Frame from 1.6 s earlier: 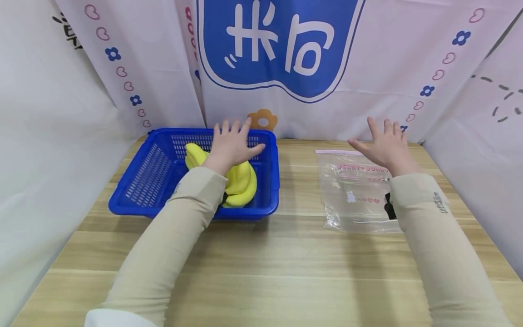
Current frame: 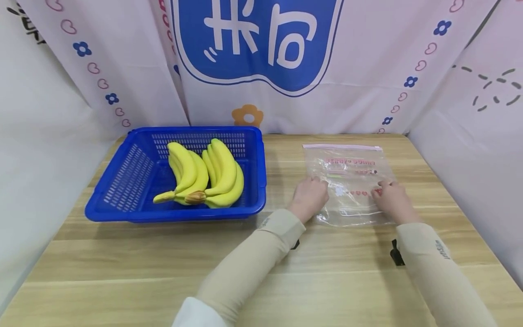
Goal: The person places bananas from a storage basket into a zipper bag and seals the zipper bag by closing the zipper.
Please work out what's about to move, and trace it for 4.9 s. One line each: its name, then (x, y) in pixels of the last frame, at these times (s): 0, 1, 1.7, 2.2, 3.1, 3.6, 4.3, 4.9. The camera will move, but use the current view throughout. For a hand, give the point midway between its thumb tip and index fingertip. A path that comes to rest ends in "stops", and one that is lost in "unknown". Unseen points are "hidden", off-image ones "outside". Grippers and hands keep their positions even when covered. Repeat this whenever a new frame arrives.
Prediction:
left hand: (317, 192) (322, 201) (323, 204) (324, 203) (318, 194) (318, 195) (318, 202) (320, 201)
right hand: (368, 187) (359, 189) (363, 189) (367, 190) (361, 189) (359, 189) (357, 188) (347, 191)

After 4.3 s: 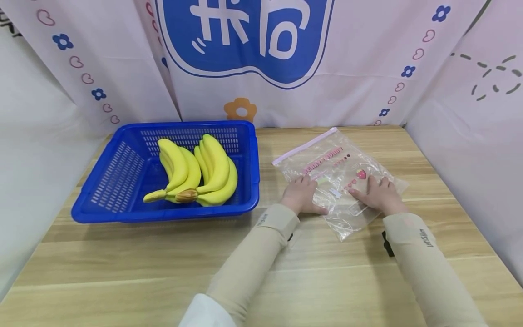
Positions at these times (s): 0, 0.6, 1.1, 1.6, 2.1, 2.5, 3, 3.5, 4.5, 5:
clear zipper bag with pink zipper: (337, 180) (337, 178) (335, 177) (334, 178) (333, 177) (332, 176) (329, 172) (327, 168) stops
left hand: (314, 197) (316, 197) (313, 190) (307, 187) (302, 182) stops
right hand: (353, 183) (343, 186) (343, 183) (343, 181) (343, 181) (341, 181) (339, 178) (332, 182) stops

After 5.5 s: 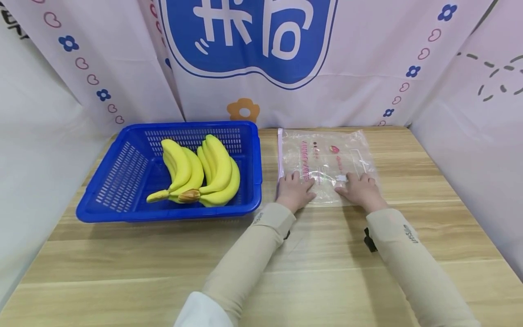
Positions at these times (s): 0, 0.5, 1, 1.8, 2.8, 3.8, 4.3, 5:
clear zipper bag with pink zipper: (325, 166) (325, 166) (326, 167) (327, 168) (329, 169) (334, 169) (338, 168) (340, 167)
left hand: (308, 185) (308, 186) (300, 172) (275, 176) (273, 176) (283, 171) (296, 162) (304, 166)
right hand: (334, 180) (335, 179) (332, 180) (307, 182) (314, 183) (317, 180) (313, 163) (306, 158)

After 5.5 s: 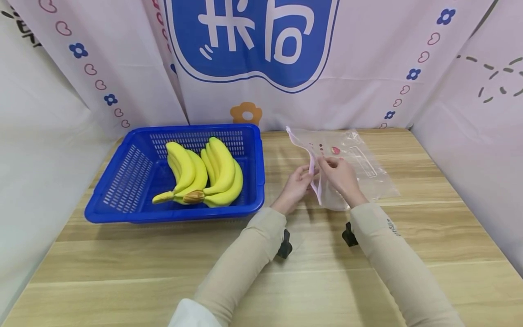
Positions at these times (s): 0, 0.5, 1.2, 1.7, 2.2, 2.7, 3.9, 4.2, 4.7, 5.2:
clear zipper bag with pink zipper: (343, 168) (343, 167) (339, 164) (334, 159) (335, 152) (339, 142) (329, 126) (327, 133) (326, 142) (321, 140)
left hand: (307, 169) (299, 171) (301, 167) (293, 162) (298, 157) (298, 141) (290, 128) (286, 125) (279, 124) (275, 126)
right hand: (313, 158) (319, 155) (323, 157) (330, 144) (344, 137) (348, 134) (353, 122) (344, 115) (340, 120) (348, 125)

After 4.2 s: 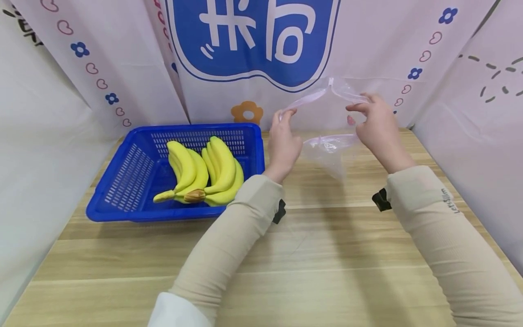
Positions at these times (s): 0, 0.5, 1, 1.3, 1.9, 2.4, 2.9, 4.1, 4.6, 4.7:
clear zipper bag with pink zipper: (328, 133) (327, 141) (322, 139) (322, 144) (320, 145) (319, 143) (323, 147) (325, 150) stops
left hand: (287, 124) (280, 123) (276, 126) (277, 129) (275, 126) (274, 123) (259, 121) (219, 154) (219, 162) (219, 163)

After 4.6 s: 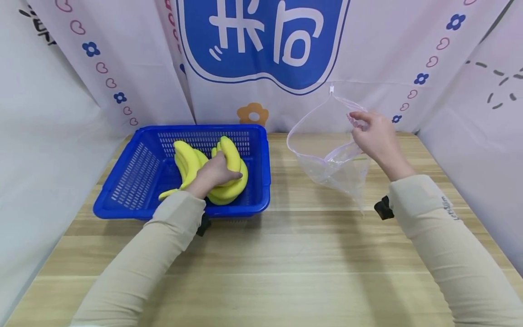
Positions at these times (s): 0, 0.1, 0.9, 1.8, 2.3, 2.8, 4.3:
clear zipper bag with pink zipper: (331, 154) (331, 154) (331, 155) (333, 157) (333, 156) (333, 156) (341, 161)
yellow banana bunch: (229, 173) (229, 172) (231, 172) (233, 163) (235, 152) (242, 135) (303, 151)
left hand: (224, 163) (225, 163) (223, 161) (217, 148) (218, 137) (221, 123) (286, 139)

